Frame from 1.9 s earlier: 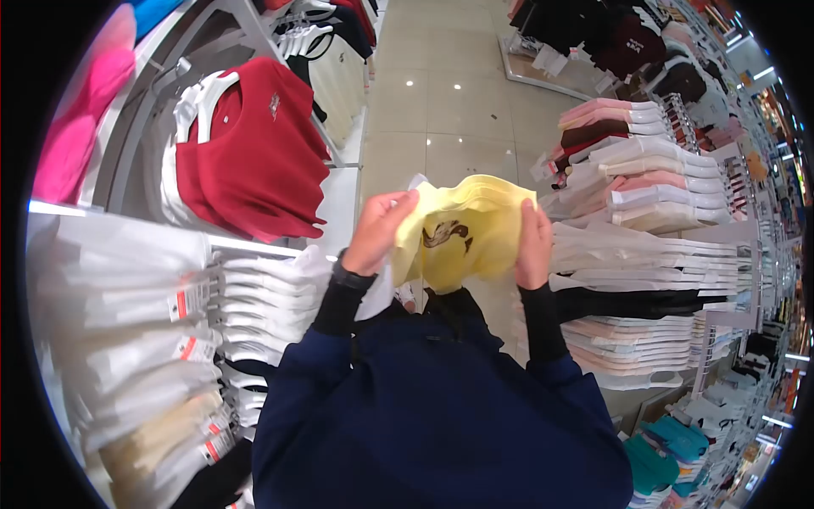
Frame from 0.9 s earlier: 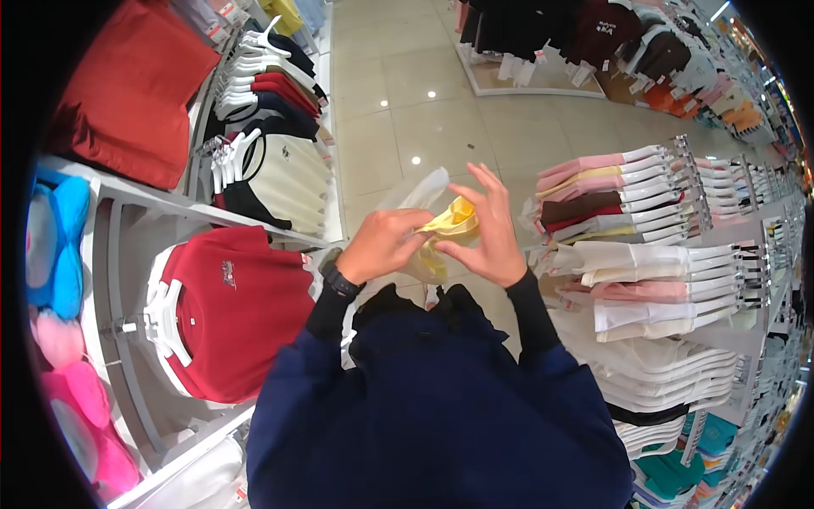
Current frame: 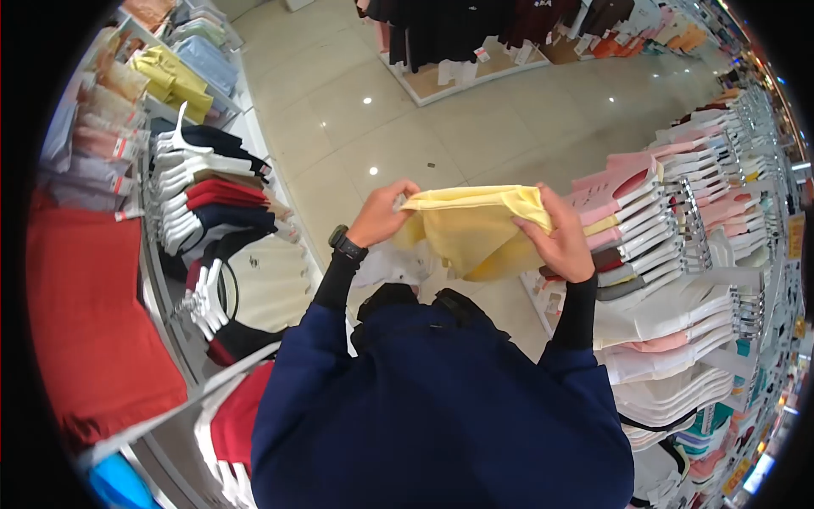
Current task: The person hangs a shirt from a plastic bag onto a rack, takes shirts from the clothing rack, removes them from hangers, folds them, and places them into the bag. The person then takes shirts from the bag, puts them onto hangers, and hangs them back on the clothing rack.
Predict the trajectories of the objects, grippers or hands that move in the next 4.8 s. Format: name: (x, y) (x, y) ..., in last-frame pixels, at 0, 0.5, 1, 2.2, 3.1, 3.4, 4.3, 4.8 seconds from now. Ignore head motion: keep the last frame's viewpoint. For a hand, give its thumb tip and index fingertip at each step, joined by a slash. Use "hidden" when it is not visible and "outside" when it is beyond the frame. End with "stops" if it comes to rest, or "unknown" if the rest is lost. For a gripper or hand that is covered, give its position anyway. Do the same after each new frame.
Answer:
yellow T-shirt: (477, 227) (476, 124) (523, 79) (524, 17) (588, 42) (603, 41) (628, 37) (638, 39)
white plastic bag: (388, 265) (417, 73) (476, 36) (480, 5) (555, 38) (574, 39) (602, 23) (621, 22)
left hand: (417, 205)/(416, 195) (416, 90)/(411, 81) (496, 77)/(502, 79) (527, 10)/(532, 18) (591, 43)/(592, 49) (606, 41)/(607, 46) (628, 29)/(630, 40) (640, 29)/(645, 39)
right hand: (516, 219)/(528, 204) (533, 121)/(530, 122) (572, 54)/(549, 49) (524, 17)/(538, 18) (605, 38)/(608, 45) (616, 46)/(625, 47) (635, 35)/(636, 45) (645, 41)/(640, 47)

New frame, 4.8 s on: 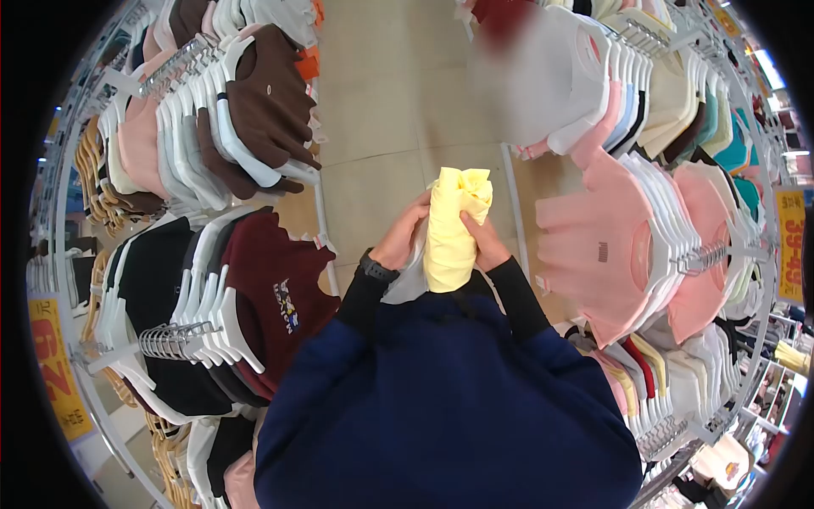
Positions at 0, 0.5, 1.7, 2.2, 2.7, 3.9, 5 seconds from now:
yellow T-shirt: (453, 229) (517, 115) (400, 23) (400, 33) outside hidden hidden
white plastic bag: (408, 274) (435, 125) outside outside outside outside outside
dark red T-shirt on a hanger: (502, 23) (502, 23) (502, 23) (502, 23) (502, 23) (501, 5) outside
left hand: (427, 205)/(446, 188) (428, 76)/(435, 68) outside outside outside outside outside
right hand: (462, 210)/(451, 197) (534, 118)/(513, 104) (411, 33)/(412, 20) (388, 20)/(394, 21) outside outside outside

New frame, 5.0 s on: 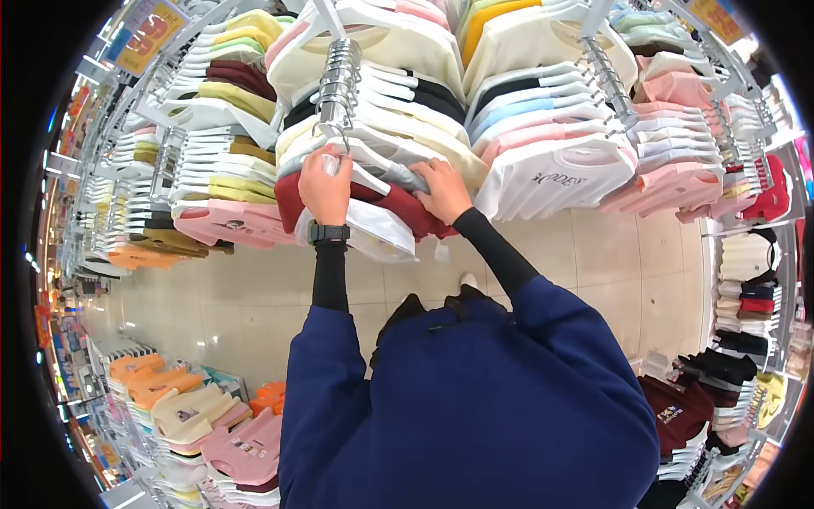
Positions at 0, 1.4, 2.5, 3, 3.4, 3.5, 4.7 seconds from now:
white plastic bag: (371, 233) (374, 243) (377, 233) (376, 223) (377, 202) (358, 205) (341, 292)
gray T-shirt: (404, 177) (401, 172) (502, 149) (589, 211) (528, 254) (491, 244) (381, 194)
white plastic hanger: (362, 153) (364, 141) (547, 82) (701, 194) (573, 205) (517, 181) (350, 156)
dark red T-shirt on a hanger: (382, 204) (383, 209) (398, 194) (397, 180) (398, 165) (298, 173) (298, 173)
left hand: (347, 155)/(333, 151) (344, 161)/(338, 161) (347, 159)/(344, 155) (345, 145)/(345, 140) (342, 134)/(336, 132) (320, 149)/(312, 148) (308, 278)/(314, 276)
right hand: (420, 192)/(413, 168) (394, 156)/(397, 141) (601, 137)/(611, 124) (719, 238)/(725, 228) (626, 232)/(629, 210) (576, 205)/(582, 182) (431, 217)/(439, 198)

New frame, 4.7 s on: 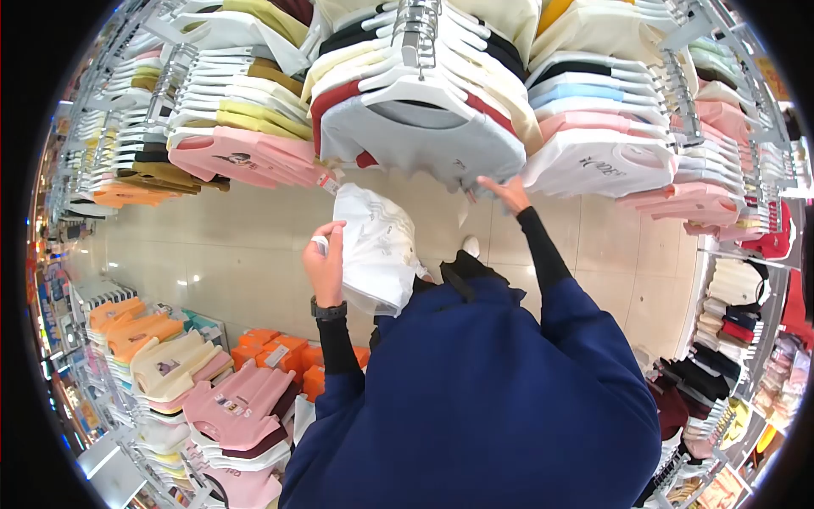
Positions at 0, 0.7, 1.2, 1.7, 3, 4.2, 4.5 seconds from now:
white plastic bag: (375, 248) (359, 272) (371, 282) (363, 283) (398, 245) (453, 222) (459, 221)
gray T-shirt: (420, 143) (418, 166) (401, 169) (406, 177) (419, 146) (453, 172) (458, 175)
white plastic hanger: (417, 92) (417, 92) (417, 92) (417, 92) (417, 92) (416, 111) (419, 113)
left hand: (337, 228)/(343, 226) (369, 232)/(368, 220) (376, 214)/(386, 216) (364, 217)/(373, 228) (404, 158)/(408, 149) (454, 124)/(445, 128) (455, 124)/(448, 129)
right hand: (480, 178)/(487, 160) (435, 198)/(430, 199) (409, 206)/(405, 200) (440, 200)/(423, 198) (486, 144)/(487, 126) (491, 180)/(503, 181) (499, 193)/(510, 187)

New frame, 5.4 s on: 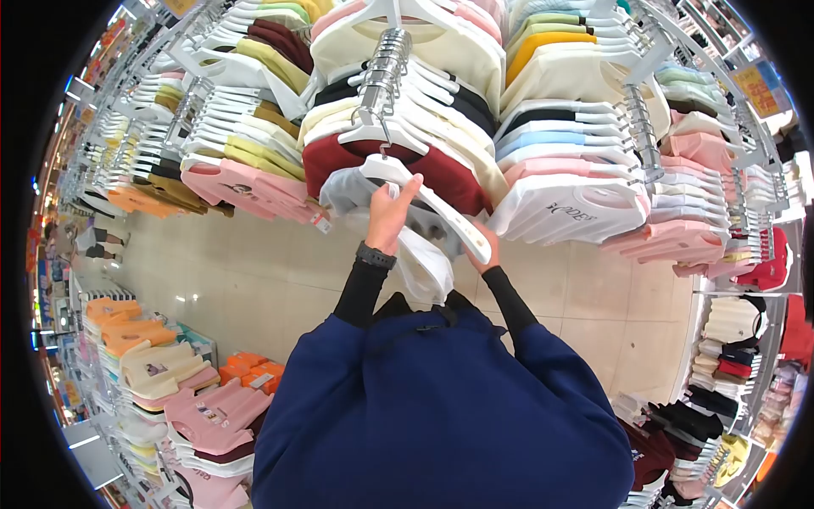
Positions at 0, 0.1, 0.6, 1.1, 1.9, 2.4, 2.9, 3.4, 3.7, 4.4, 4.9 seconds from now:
white plastic bag: (424, 267) (426, 270) (443, 282) (426, 256) (417, 275) (344, 272) (219, 308) (201, 361) (179, 350) (144, 319) (142, 336)
gray T-shirt: (413, 219) (415, 221) (441, 240) (511, 288) (492, 255) (409, 274) (257, 296) (202, 298) (188, 293) (154, 288) (131, 290)
white plastic hanger: (394, 174) (393, 175) (408, 178) (383, 159) (389, 146) (389, 146) (389, 146) (389, 146) (389, 146) hidden hidden
left hand: (419, 178)/(418, 186) (418, 177)/(416, 189) (428, 175)/(434, 190) (416, 164)/(413, 172) (449, 289)/(437, 238) (352, 267)/(354, 259) (213, 313)/(215, 312) (180, 329)/(181, 335) (173, 334)/(172, 337) (150, 333)/(152, 341) (123, 312)/(127, 309)
right hand: (460, 238)/(465, 231) (452, 228)/(457, 225) (453, 248)/(454, 241) (494, 271)/(498, 268) (516, 243)/(522, 234) (432, 270)/(444, 258) (304, 249)/(285, 250) (222, 231)/(214, 237) (196, 230)/(196, 233) (148, 245)/(158, 248) (123, 250)/(127, 260)

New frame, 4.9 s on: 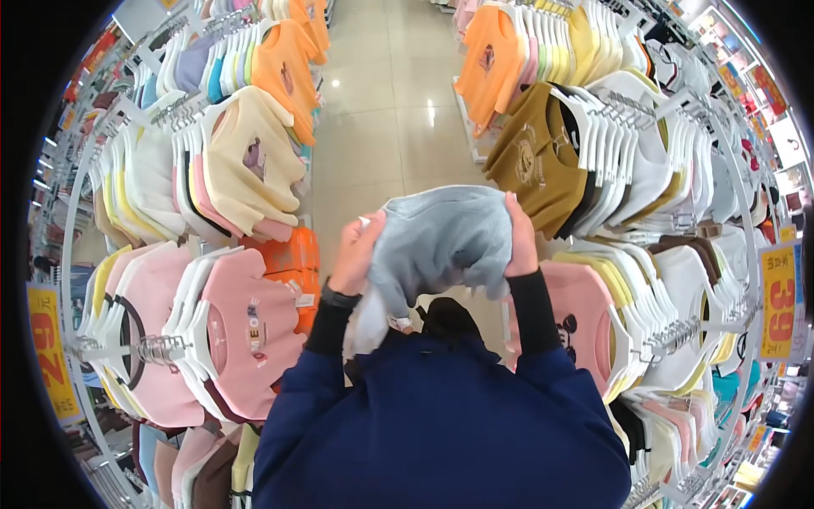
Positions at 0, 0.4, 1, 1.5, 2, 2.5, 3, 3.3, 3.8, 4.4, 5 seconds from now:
white plastic bag: (369, 321) (382, 141) (405, 48) (387, 2) (323, 4) outside outside outside outside outside hidden
gray T-shirt: (439, 239) (423, 140) (428, 53) (384, 16) outside outside outside outside outside outside outside
left hand: (382, 214)/(392, 227) (418, 146)/(411, 152) (416, 66)/(414, 58) (387, 9)/(389, 5) outside outside outside outside outside outside outside
right hand: (508, 194)/(486, 198) (424, 145)/(419, 153) (427, 60)/(429, 54) (401, 14)/(406, 9) outside outside outside outside outside outside outside

